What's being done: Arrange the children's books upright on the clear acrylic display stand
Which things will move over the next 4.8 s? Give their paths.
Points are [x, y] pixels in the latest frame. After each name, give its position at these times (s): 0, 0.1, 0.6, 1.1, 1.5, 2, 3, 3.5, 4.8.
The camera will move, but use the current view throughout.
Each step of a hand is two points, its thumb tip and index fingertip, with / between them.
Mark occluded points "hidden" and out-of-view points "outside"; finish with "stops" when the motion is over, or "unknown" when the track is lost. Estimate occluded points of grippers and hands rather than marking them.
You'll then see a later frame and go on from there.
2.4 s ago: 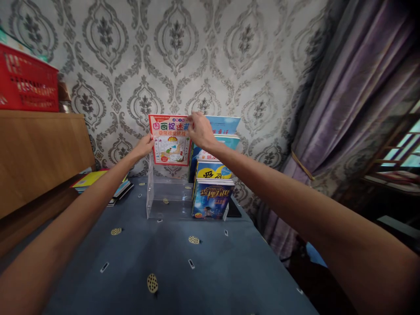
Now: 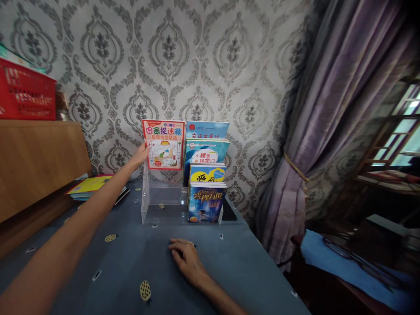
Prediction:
yellow math workbook: [89, 185] [89, 185] [89, 185] [89, 185] [89, 185] [89, 185] [100, 185] [106, 208] [102, 234]

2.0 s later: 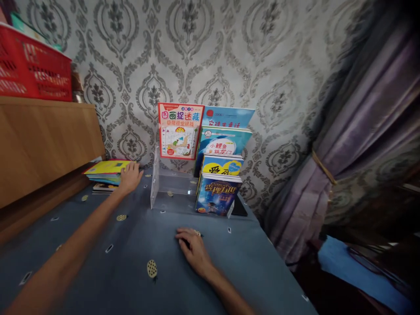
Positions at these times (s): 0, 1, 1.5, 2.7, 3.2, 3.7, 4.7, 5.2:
yellow math workbook: [110, 167] [113, 168] [118, 190] [114, 213] [117, 223] [125, 232] [149, 275] [180, 288]
left hand: [142, 169]/[140, 164] [122, 178]/[126, 177] [112, 218]/[118, 211] [93, 201]/[94, 197] [95, 211]/[97, 204] [104, 218]/[107, 209] [132, 237]/[138, 224] [163, 238]/[171, 228]
right hand: [181, 240]/[174, 238] [180, 242]/[173, 238] [180, 242]/[171, 238] [178, 243]/[171, 239] [177, 243]/[170, 239] [176, 243]/[169, 240] [172, 248]/[167, 241] [177, 246]/[174, 238]

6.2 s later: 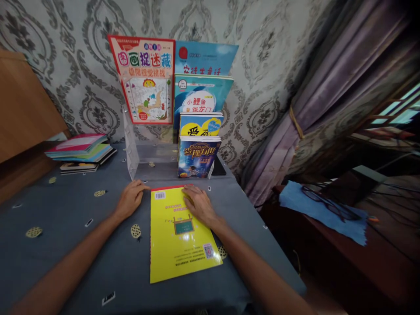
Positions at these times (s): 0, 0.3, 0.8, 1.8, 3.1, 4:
yellow math workbook: [182, 228] [182, 228] [182, 228] [181, 228] [171, 230] [171, 229]
left hand: [142, 188]/[152, 189] [146, 192]/[157, 190] [153, 192]/[163, 189] [160, 194]/[165, 191] [187, 196]/[183, 195] [200, 199]/[190, 192]
right hand: [186, 198]/[180, 192] [186, 198]/[180, 191] [186, 198]/[179, 192] [164, 203]/[161, 192] [199, 179]/[194, 177] [202, 177]/[197, 174]

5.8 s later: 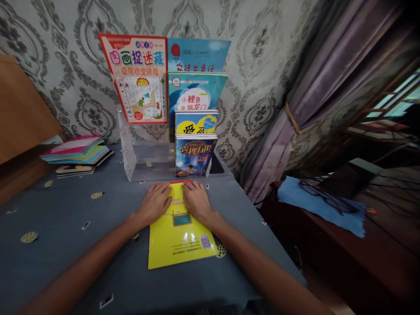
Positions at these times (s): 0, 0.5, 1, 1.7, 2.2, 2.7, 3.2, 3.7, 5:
left hand: [170, 197]/[173, 191] [185, 186]/[192, 185] [186, 187]/[193, 185] [186, 188]/[191, 186] [184, 189]/[189, 185] [176, 190]/[182, 187] [153, 192]/[160, 188] stops
right hand: [185, 192]/[182, 191] [195, 187]/[191, 181] [193, 186]/[191, 182] [192, 188]/[187, 181] [190, 188]/[188, 183] [191, 189]/[188, 183] [191, 188]/[187, 182] [190, 189]/[187, 183] [202, 221]/[193, 212]

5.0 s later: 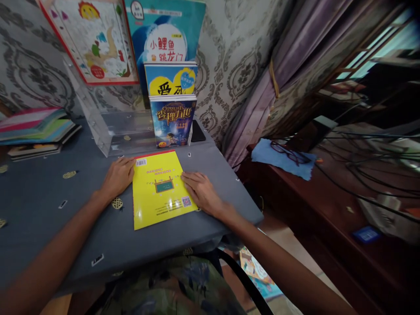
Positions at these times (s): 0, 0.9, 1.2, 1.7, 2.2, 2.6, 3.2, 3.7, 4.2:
left hand: [133, 167]/[139, 162] [133, 167]/[139, 162] [130, 170]/[137, 162] [125, 190]/[137, 182] [116, 229]/[137, 220] [115, 238]/[139, 230] [132, 233]/[161, 225] [169, 221]/[191, 216] [173, 217]/[197, 210]
right hand: [184, 184]/[176, 178] [200, 216]/[188, 204] [200, 215]/[187, 205] [199, 216]/[186, 205] [199, 216]/[187, 205] [199, 216]/[187, 206] [199, 216]/[186, 205] [199, 216]/[188, 206] [201, 218]/[191, 211]

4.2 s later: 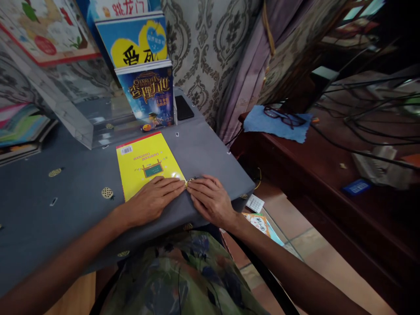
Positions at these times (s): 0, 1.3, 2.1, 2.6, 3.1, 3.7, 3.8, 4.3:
yellow math workbook: [150, 168] [150, 166] [150, 171] [153, 201] [143, 215] [144, 168] [146, 170] [149, 171]
left hand: [165, 198]/[188, 188] [178, 192]/[192, 187] [142, 192]/[154, 181] [119, 225]/[136, 206] [96, 234]/[116, 216] [117, 148]/[115, 152] [121, 151]/[116, 155] [119, 158]/[121, 159]
right hand: [192, 195]/[181, 190] [193, 195]/[183, 190] [174, 179]/[168, 169] [183, 220]/[170, 191] [190, 209]/[173, 207] [154, 139]/[164, 147] [156, 143]/[164, 148] [162, 148]/[162, 145]

